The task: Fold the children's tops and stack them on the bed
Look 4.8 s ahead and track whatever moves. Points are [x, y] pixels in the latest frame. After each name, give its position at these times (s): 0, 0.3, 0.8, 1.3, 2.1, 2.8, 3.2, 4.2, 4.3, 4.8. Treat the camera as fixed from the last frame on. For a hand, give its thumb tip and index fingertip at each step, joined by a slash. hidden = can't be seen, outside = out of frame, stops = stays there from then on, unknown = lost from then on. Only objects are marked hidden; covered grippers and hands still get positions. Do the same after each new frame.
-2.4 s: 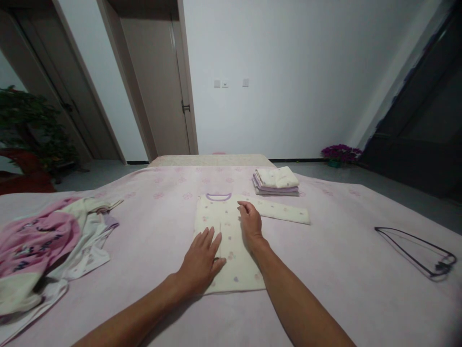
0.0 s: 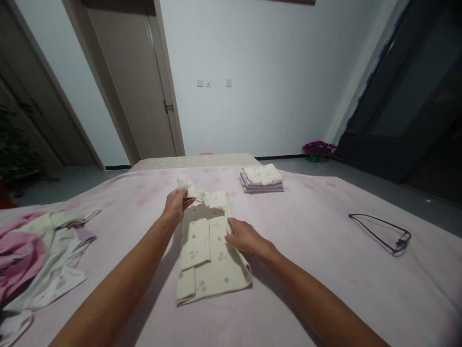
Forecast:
left hand: [190, 188]/[188, 189] [191, 188]/[189, 190] [212, 220]/[221, 215] [223, 245]/[233, 240] [220, 254]/[228, 252] [199, 279]/[205, 284] [205, 291]/[209, 294] [186, 258]/[191, 259] [192, 263]/[198, 261] [200, 268]/[206, 264]
right hand: [231, 238]/[227, 230] [218, 242]/[221, 241] [233, 201]/[229, 199] [226, 203]/[224, 205] [229, 200]/[224, 195] [234, 271]/[228, 261] [242, 277]/[238, 281] [240, 257]/[232, 253] [238, 258]/[229, 254] [232, 255]/[228, 257]

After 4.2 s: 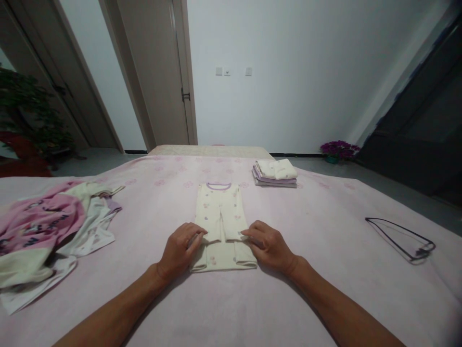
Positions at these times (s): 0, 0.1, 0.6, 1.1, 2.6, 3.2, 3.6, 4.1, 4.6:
left hand: [201, 234]/[205, 236] [206, 239]/[211, 238] [212, 245]/[218, 243] [221, 253]/[231, 239] [220, 252]/[230, 242] [221, 252]/[230, 244] [190, 220]/[196, 219] [204, 243]/[211, 240] [205, 246]/[210, 245]
right hand: [250, 240]/[242, 236] [248, 241]/[240, 237] [242, 238]/[238, 239] [240, 241]/[235, 242] [221, 207]/[222, 195] [215, 218]/[214, 203] [221, 230]/[221, 213] [231, 241]/[225, 225] [234, 245]/[221, 242]

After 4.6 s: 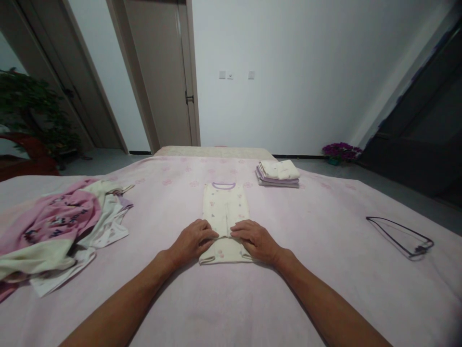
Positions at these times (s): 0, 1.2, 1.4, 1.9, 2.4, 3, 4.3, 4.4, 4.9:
left hand: [214, 240]/[219, 239] [207, 238]/[207, 240] [208, 235]/[208, 239] [213, 255]/[217, 245] [237, 252]/[240, 254] [240, 253]/[239, 257] [244, 257]/[242, 256] [244, 257]/[242, 256] [249, 259]/[245, 255]
right hand: [241, 239]/[229, 237] [232, 241]/[223, 240] [237, 235]/[228, 233] [244, 247]/[234, 231] [244, 237]/[238, 225] [248, 248]/[237, 231] [269, 260]/[265, 261] stops

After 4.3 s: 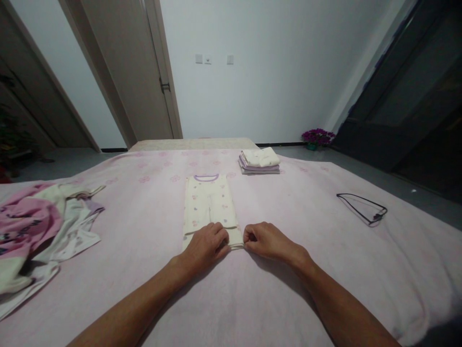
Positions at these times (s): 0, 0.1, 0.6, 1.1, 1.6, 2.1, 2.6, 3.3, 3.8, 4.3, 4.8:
left hand: [227, 245]/[225, 245] [227, 245]/[225, 245] [232, 247]/[228, 243] [234, 247]/[228, 242] [235, 247]/[229, 243] [216, 225]/[213, 230] [192, 245]/[202, 224] [180, 230]/[189, 227] [183, 229]/[189, 228] [184, 227]/[188, 228] [187, 226]/[193, 226]
right hand: [251, 244]/[247, 246] [250, 244]/[247, 246] [251, 242]/[247, 246] [251, 243]/[249, 247] [252, 244]/[250, 249] [245, 229]/[240, 230] [224, 237]/[217, 218] [238, 218]/[229, 216] [236, 220]/[229, 220] [236, 218]/[226, 216] [232, 221]/[223, 214]

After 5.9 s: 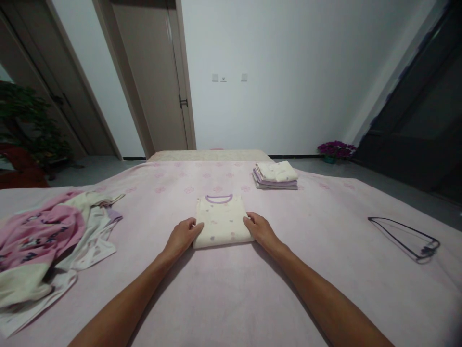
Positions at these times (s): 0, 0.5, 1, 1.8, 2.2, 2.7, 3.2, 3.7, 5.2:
cream patterned children's top with purple collar: [222, 222] [221, 221] [220, 223] [220, 221] [220, 229] [221, 228] [220, 222] [216, 214] [224, 232]
left hand: [202, 224]/[197, 233] [199, 223]/[199, 214] [210, 232]/[209, 216] [191, 244]/[205, 227] [195, 247]/[204, 235] [196, 240]/[203, 232] [193, 231]/[197, 230] [194, 213]/[192, 206] [189, 230]/[193, 229]
right hand: [245, 218]/[240, 216] [248, 218]/[245, 206] [232, 232]/[229, 217] [255, 241]/[237, 225] [250, 244]/[238, 235] [255, 243]/[239, 228] [243, 230]/[239, 224] [240, 209]/[239, 204] [257, 228]/[250, 226]

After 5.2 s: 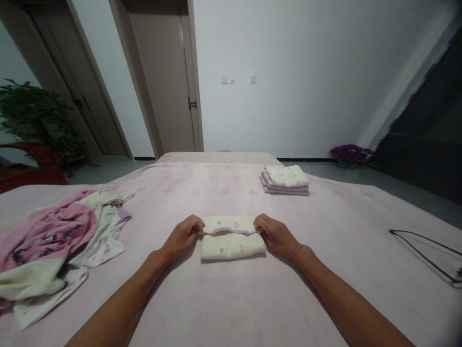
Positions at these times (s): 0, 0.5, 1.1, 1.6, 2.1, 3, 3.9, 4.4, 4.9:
cream patterned children's top with purple collar: [231, 238] [232, 238] [232, 239] [231, 240] [231, 240] [236, 236] [233, 236] [242, 243] [243, 241]
left hand: [196, 234]/[200, 233] [205, 218]/[199, 232] [206, 221]/[201, 231] [209, 236]/[202, 238] [208, 236]/[202, 231] [202, 234]/[212, 233] [214, 234]/[207, 224] [225, 244]/[217, 243] [233, 244]/[229, 239]
right hand: [266, 236]/[259, 234] [263, 217]/[262, 226] [255, 224]/[258, 221] [254, 228]/[258, 222] [256, 232]/[257, 224] [269, 231]/[259, 227] [259, 237]/[258, 223] [283, 262]/[271, 259] [255, 238]/[251, 232]

